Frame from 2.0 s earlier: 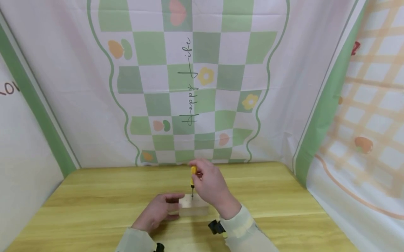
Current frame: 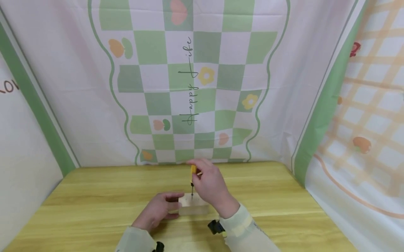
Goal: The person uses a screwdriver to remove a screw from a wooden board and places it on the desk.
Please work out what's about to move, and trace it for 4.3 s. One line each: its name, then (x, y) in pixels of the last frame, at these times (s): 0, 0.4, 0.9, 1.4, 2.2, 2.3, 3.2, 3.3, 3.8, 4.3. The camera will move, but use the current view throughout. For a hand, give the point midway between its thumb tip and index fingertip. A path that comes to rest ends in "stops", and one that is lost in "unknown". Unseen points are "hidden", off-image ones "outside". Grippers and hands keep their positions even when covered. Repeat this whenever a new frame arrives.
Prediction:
yellow-handled screwdriver: (193, 177) (195, 177) (192, 178) (193, 178) (193, 177) (194, 177) (197, 175) (197, 175) (217, 165) (244, 187)
right hand: (197, 169) (199, 167) (196, 169) (197, 168) (196, 168) (198, 168) (204, 164) (204, 163) (224, 156) (249, 175)

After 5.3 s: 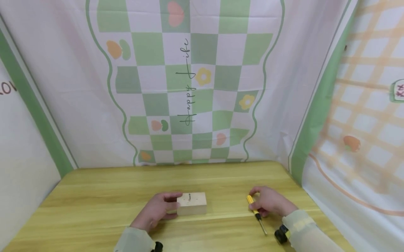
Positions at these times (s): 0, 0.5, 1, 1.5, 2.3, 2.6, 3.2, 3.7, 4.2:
left hand: (190, 200) (190, 201) (190, 200) (190, 200) (189, 189) (195, 191) (201, 194) (202, 192) (204, 191)
right hand: (257, 202) (255, 168) (215, 188) (209, 196) stops

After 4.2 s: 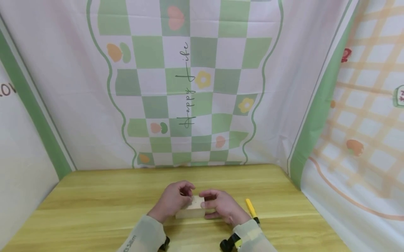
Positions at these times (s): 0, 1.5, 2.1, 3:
small dark screw: (191, 198) hidden (169, 194) hidden
left hand: (202, 194) (199, 210) (180, 187) (158, 210)

